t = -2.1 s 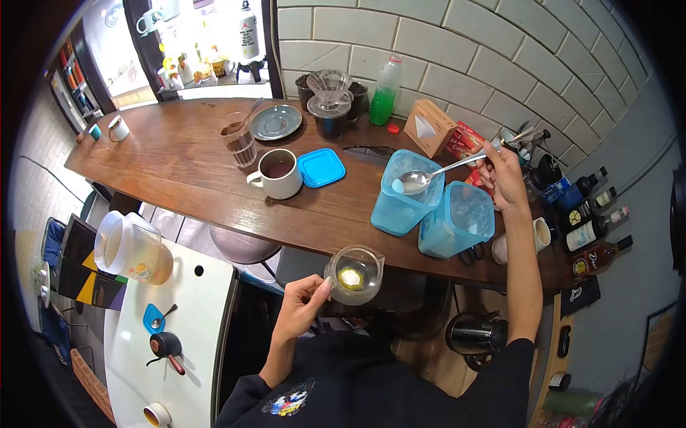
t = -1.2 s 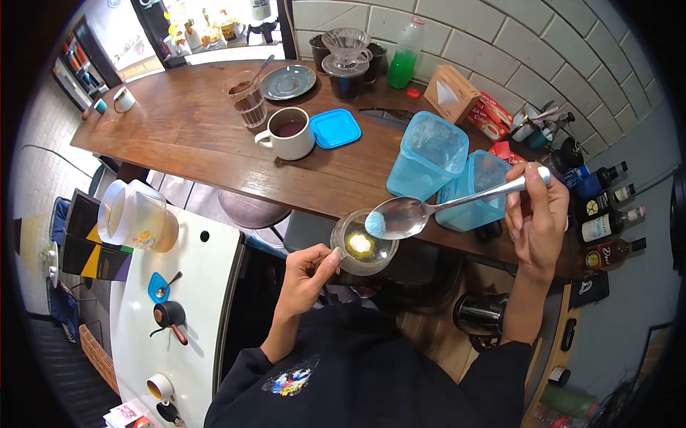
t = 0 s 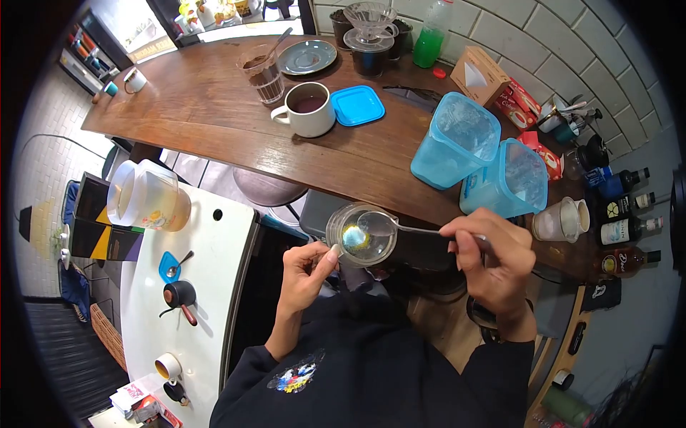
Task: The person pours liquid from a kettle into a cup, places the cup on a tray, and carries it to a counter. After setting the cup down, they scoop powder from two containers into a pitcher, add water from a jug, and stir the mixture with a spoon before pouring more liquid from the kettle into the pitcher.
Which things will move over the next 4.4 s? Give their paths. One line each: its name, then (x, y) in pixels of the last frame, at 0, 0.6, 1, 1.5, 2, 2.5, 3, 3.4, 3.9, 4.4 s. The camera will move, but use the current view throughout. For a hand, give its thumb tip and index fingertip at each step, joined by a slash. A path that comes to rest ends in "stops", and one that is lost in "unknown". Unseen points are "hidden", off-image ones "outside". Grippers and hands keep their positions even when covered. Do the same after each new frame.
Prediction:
small glass pitcher: (361, 234) (368, 237) (368, 235) (376, 232) (377, 228) (381, 233) (380, 237) (382, 237) (383, 237) (400, 240)
long metal spoon: (416, 230) (431, 248) (506, 218) (535, 130) (497, 125) (488, 135) (483, 137) (488, 137) (502, 131) (519, 135)
left hand: (335, 251)/(336, 265) (338, 252)/(340, 265) (341, 250)/(341, 265) (346, 246)/(348, 261) (348, 244)/(350, 257) (350, 248)/(355, 256) (350, 251)/(353, 260) unknown
right hand: (459, 228)/(454, 225) (461, 283)/(463, 267) (603, 262)/(577, 242) (590, 136)/(572, 130) (511, 112)/(502, 118) (502, 115)/(494, 125) (495, 119)/(490, 130) (511, 115)/(503, 127) (550, 116)/(537, 124) (574, 135)/(560, 135)

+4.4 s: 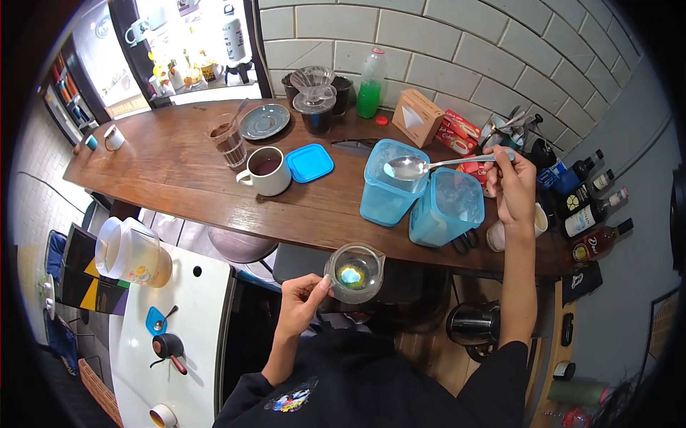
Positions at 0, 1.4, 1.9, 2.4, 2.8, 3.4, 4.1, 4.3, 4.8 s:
small glass pitcher: (355, 274) (361, 279) (363, 282) (361, 280) (360, 279) (365, 288) (377, 328) (362, 353) outside
long metal spoon: (446, 163) (434, 257) (410, 276) (400, 279) (430, 270) (444, 162) (468, 205) (468, 205) hidden
left hand: (327, 279)/(332, 293) (338, 287)/(341, 299) (342, 293)/(343, 304) (339, 292)/(341, 304) (338, 290)/(341, 303) (341, 300)/(345, 313) (355, 344)/(360, 355) (340, 369)/(347, 377) outside
right hand: (498, 147)/(485, 151) (499, 230)/(484, 237) (448, 257)/(440, 258) (431, 270)/(428, 264) (482, 253)/(473, 250) (494, 151)/(485, 151) (520, 201)/(520, 178) (539, 236)/(540, 214) (277, 410)/(275, 406)

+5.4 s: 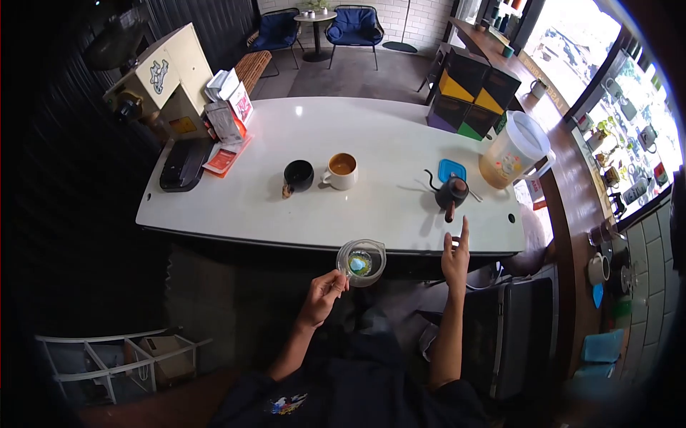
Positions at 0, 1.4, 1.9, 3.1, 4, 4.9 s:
small glass pitcher: (361, 262) (396, 195) stops
black gooseneck kettle: (452, 193) (451, 165) (442, 152) (446, 145) stops
left hand: (344, 276)/(346, 289) (383, 203)/(385, 213) stops
right hand: (448, 234)/(468, 215) (461, 187)/(460, 153) (454, 174)/(447, 141) (461, 166)/(450, 137) (461, 165)/(449, 133) (467, 167)/(452, 135)

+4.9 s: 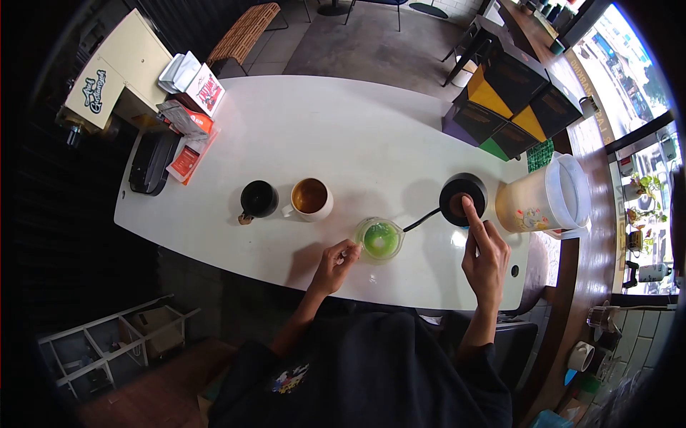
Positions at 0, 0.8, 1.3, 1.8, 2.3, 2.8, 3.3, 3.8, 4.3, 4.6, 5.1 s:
small glass pitcher: (379, 240) (378, 240) (378, 240) (379, 240) (380, 240) (383, 232) (386, 218) stops
black gooseneck kettle: (463, 199) (460, 201) (455, 197) (450, 201) (464, 195) (469, 192) (472, 182) (475, 177) (474, 181) (472, 184) (466, 185)
left hand: (359, 249)/(356, 256) (361, 253)/(351, 242) (384, 264)/(371, 216) (385, 263)/(373, 218) (386, 263)/(374, 218) (391, 253)/(377, 209) (394, 242)/(381, 198) (394, 241)/(383, 198) (394, 242)/(382, 198) (397, 241)/(378, 196) (381, 254)/(360, 214)
right hand: (476, 239)/(467, 198) (472, 241)/(460, 205) (468, 239)/(454, 202) (461, 242)/(447, 208) (473, 237)/(461, 203) (477, 237)/(465, 200) (478, 229)/(472, 186) (480, 223)/(475, 181) (480, 228)/(474, 185) (480, 230)/(472, 187) (476, 225)/(466, 185)

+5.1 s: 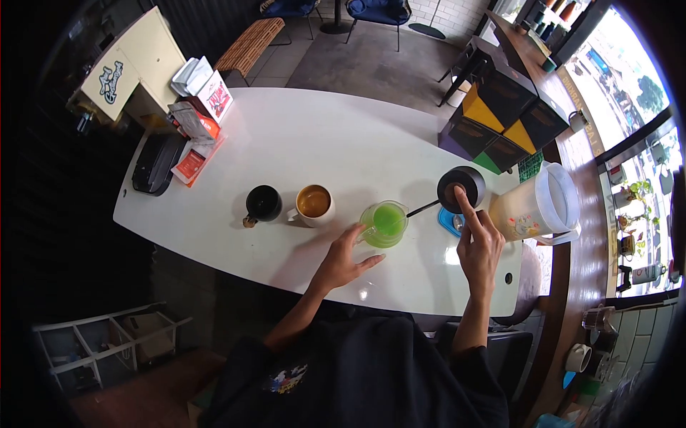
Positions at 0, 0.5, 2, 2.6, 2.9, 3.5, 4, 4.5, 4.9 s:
small glass pitcher: (384, 224) (388, 224) (389, 224) (389, 224) (390, 224) (395, 223) (390, 212) stops
black gooseneck kettle: (461, 189) (423, 202) (426, 191) (439, 185) (446, 204) (466, 231) (470, 228) (453, 220) (453, 220)
small metal spoon: (458, 225) (458, 225) (458, 225) (458, 225) (458, 225) (458, 225) (458, 225) (463, 235) (474, 220)
left hand: (381, 258)/(361, 220) (394, 273)/(383, 240) (389, 265)/(390, 250) (389, 265)/(389, 250) (391, 263)/(375, 229) (401, 244)/(380, 202) (390, 231)/(381, 191) (396, 226)/(376, 189) (394, 227)/(377, 190)
right hand: (471, 227)/(461, 189) (472, 221)/(459, 187) (461, 224)/(444, 193) (470, 219)/(458, 185) (465, 232)/(468, 193) (452, 265)/(468, 233) (451, 263)/(469, 237) (467, 254)/(473, 248) (491, 227)/(486, 234)

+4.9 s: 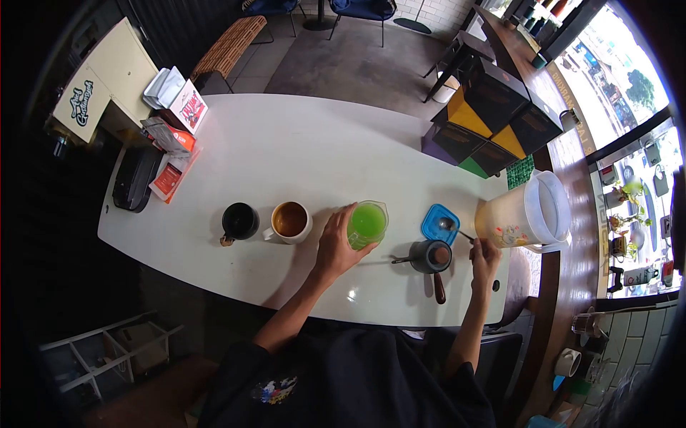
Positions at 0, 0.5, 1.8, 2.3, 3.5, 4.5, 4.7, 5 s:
small metal spoon: (459, 231) (397, 213) (378, 226) (369, 231) (369, 215) (366, 225) (378, 217) (369, 231)
right hand: (477, 238)/(472, 244) (422, 225)/(420, 220) (387, 223)/(386, 220) (374, 231)/(371, 227) (376, 215)/(375, 212) (372, 225)/(370, 224) (389, 221)/(383, 215) (378, 227)/(376, 226)

